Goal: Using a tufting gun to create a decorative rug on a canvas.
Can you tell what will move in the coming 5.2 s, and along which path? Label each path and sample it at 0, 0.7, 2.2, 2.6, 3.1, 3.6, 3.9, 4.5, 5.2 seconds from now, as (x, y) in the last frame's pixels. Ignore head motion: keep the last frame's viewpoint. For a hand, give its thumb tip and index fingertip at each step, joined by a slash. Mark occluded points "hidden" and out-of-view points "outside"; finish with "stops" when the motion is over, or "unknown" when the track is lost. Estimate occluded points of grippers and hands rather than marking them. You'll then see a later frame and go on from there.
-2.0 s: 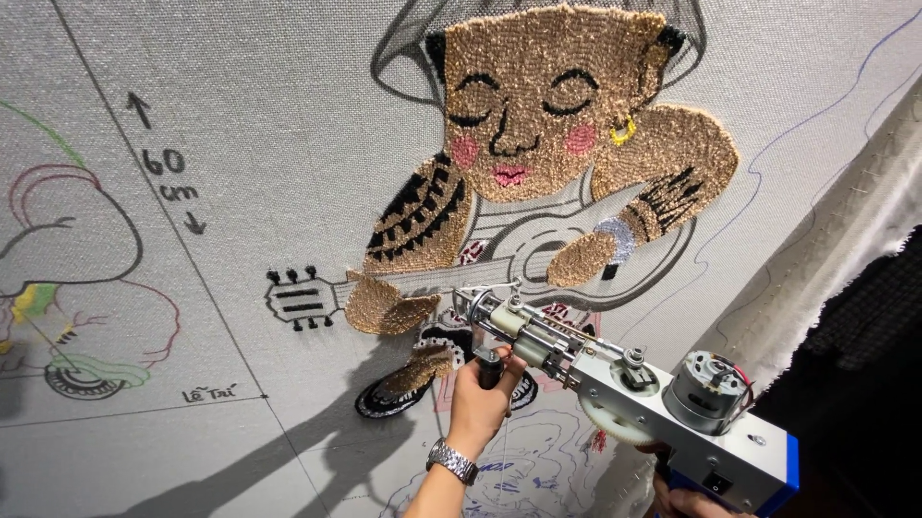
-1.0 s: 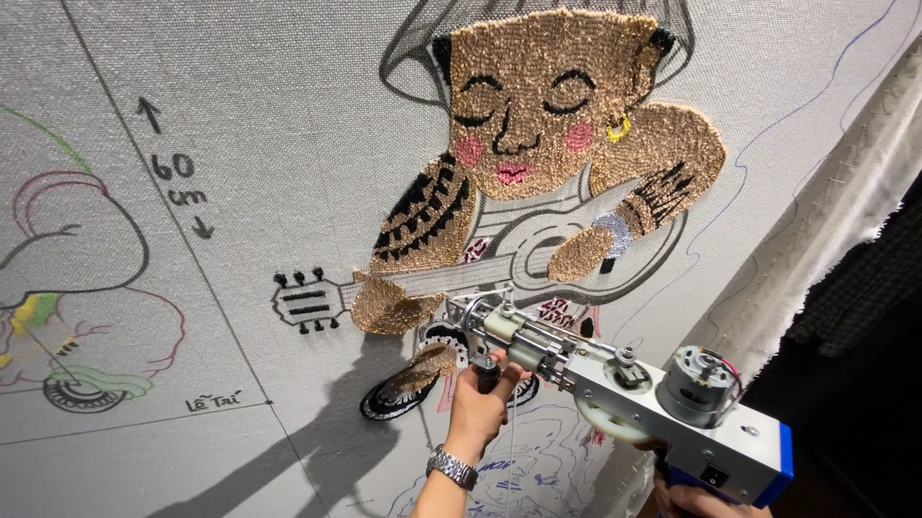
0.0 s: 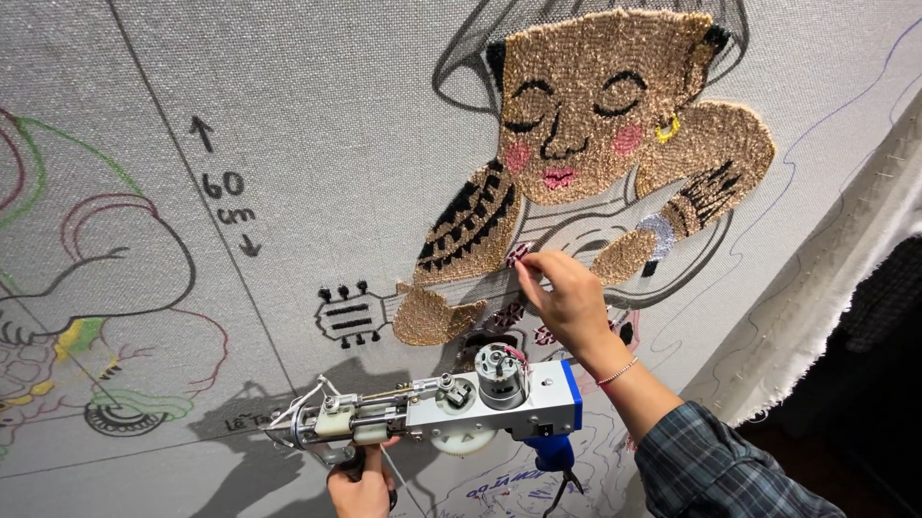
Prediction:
silver and blue tufting gun: (447, 409) (470, 417) (471, 427) (473, 434) (474, 436) (467, 434) (466, 433) (465, 438) (485, 442)
white yarn strand: (401, 482) (421, 482) (420, 493) (421, 494) (422, 495) (416, 495) (420, 496) (419, 499) hidden
left hand: (375, 436)/(383, 437) (394, 439)/(397, 447) (393, 445)/(398, 453) (395, 447)/(400, 458) (397, 449)/(402, 459) (391, 450)/(394, 459) (396, 448)/(398, 457) (393, 453)/(398, 463) (409, 458)/(413, 467)
right hand: (519, 269)/(527, 261) (522, 273)/(530, 265) (520, 270)/(529, 271) (537, 280)/(546, 280) (521, 279)/(528, 272) (528, 276)/(537, 277) (532, 282)/(541, 274) (536, 302)/(541, 293) (562, 355)/(551, 343)

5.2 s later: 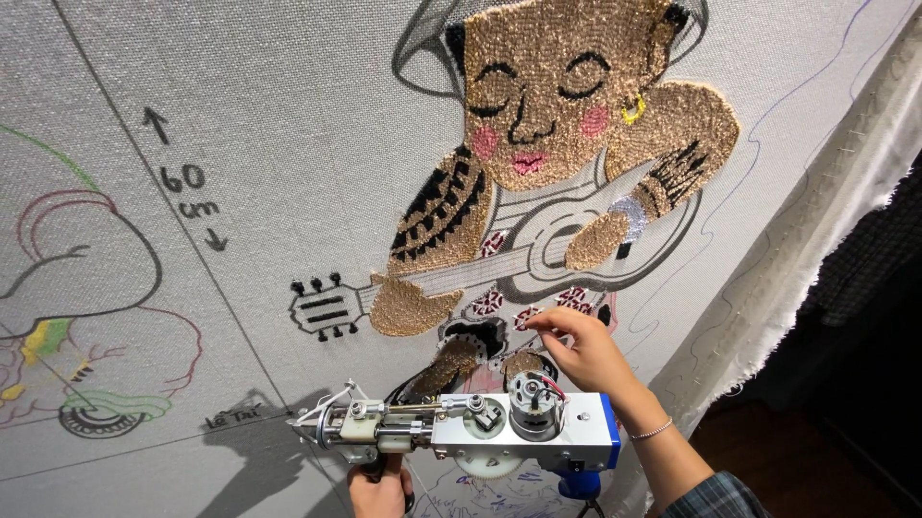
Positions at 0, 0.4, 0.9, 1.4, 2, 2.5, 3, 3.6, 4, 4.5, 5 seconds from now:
silver and blue tufting gun: (473, 426) (487, 431) (487, 425) (492, 425) (535, 431) (665, 385) (685, 365) (681, 360) (678, 356) (689, 358) (687, 360)
left hand: (397, 446)/(402, 455) (406, 449)/(411, 456) (404, 454)/(407, 455) (410, 457)/(404, 452) (439, 445)/(436, 435) (542, 356)/(540, 359) (562, 347)/(556, 351) (562, 350)/(552, 356) (562, 350)/(556, 352) (566, 352)/(557, 346) (568, 350)/(562, 347)
right hand: (540, 333)/(529, 323) (540, 340)/(539, 333) (563, 338)/(557, 330) (652, 381)/(581, 369) (603, 487)/(596, 473) (705, 458)/(687, 440) (719, 441)/(698, 431) (714, 435)/(696, 430) (712, 432)/(693, 428) (722, 435)/(703, 432) (729, 440)/(701, 436)

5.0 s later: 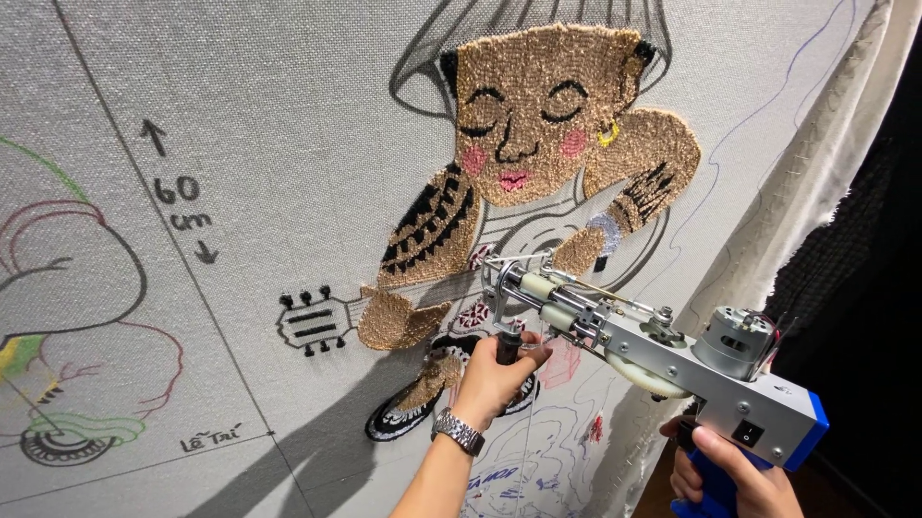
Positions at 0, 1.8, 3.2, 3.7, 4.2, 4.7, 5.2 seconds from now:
silver and blue tufting gun: (657, 358) (641, 389) (718, 445) (683, 435) (611, 410) (512, 330) (206, 348)
white yarn strand: (526, 432) hidden hidden hidden hidden (508, 430) (523, 487)
left hand: (547, 353)/(542, 352) (545, 371)/(536, 372) (598, 418)/(596, 421) (562, 410)/(563, 412) (508, 404)/(518, 415) (416, 360)/(424, 361) (165, 400)/(167, 399)

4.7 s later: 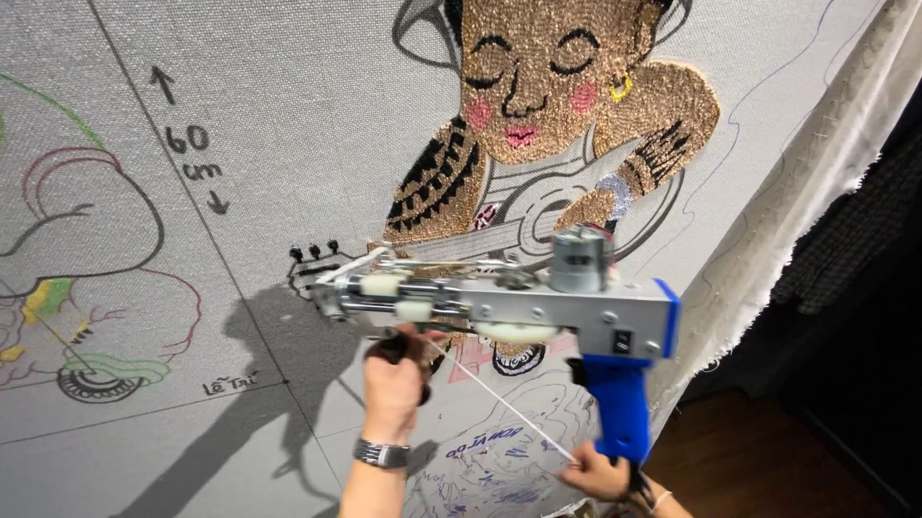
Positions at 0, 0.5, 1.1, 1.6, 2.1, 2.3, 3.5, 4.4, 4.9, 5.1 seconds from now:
silver and blue tufting gun: (511, 308) (209, 318) (350, 338) (485, 311) (576, 311) (611, 321) (648, 335) (644, 328) (634, 324) (613, 318)
white yarn strand: (507, 404) (519, 459) (508, 416) (505, 415) (503, 413) (517, 405) (525, 399) (521, 401) (514, 398) (505, 398)
left hand: (414, 335)/(422, 336) (170, 367)/(172, 366) (292, 374)/(298, 373) (390, 340)/(391, 337) (473, 312)/(478, 315) (506, 313)/(506, 320) (546, 311)/(538, 315) (541, 312)/(536, 314) (535, 307)/(529, 309) (525, 301)/(516, 304)
right hand: (564, 479)/(580, 475) (810, 432)/(834, 444) (696, 162)/(686, 172) (611, 388)/(548, 364) (653, 361)/(606, 368) (677, 376)/(633, 381) (690, 397)/(657, 399) (688, 391)/(654, 395) (669, 381)/(642, 389) (650, 379)/(626, 385)

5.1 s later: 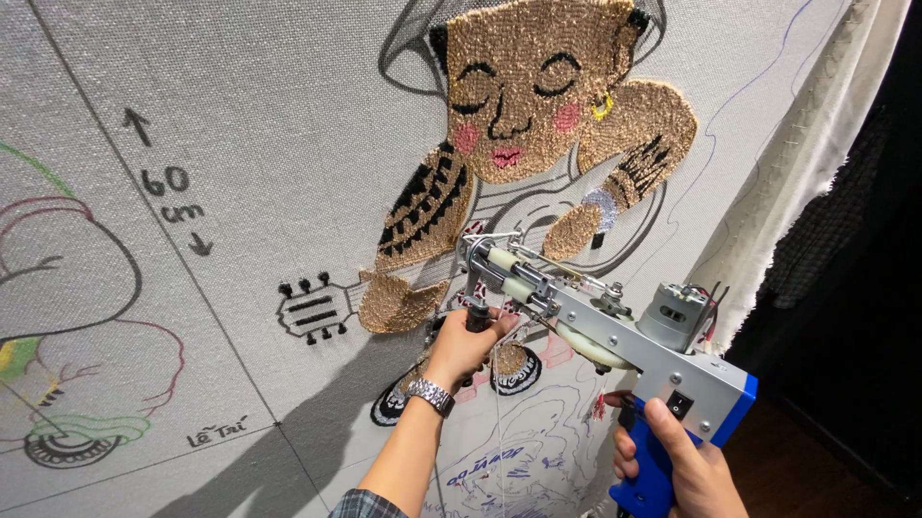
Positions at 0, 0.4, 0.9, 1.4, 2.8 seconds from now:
silver and blue tufting gun: (605, 334) (571, 327) (561, 324) (556, 321) (561, 313)
white yarn strand: (500, 424) (475, 416) (477, 411) (480, 406) (482, 404)
left hand: (514, 320)/(505, 324) (488, 313)/(487, 318) (465, 305)/(471, 307) (468, 299)/(468, 311) (474, 287)/(473, 301)
right hand: (649, 398)/(624, 404) (598, 394)/(567, 393) (569, 394)/(552, 403) (562, 386)/(549, 404) (570, 381)/(553, 396)

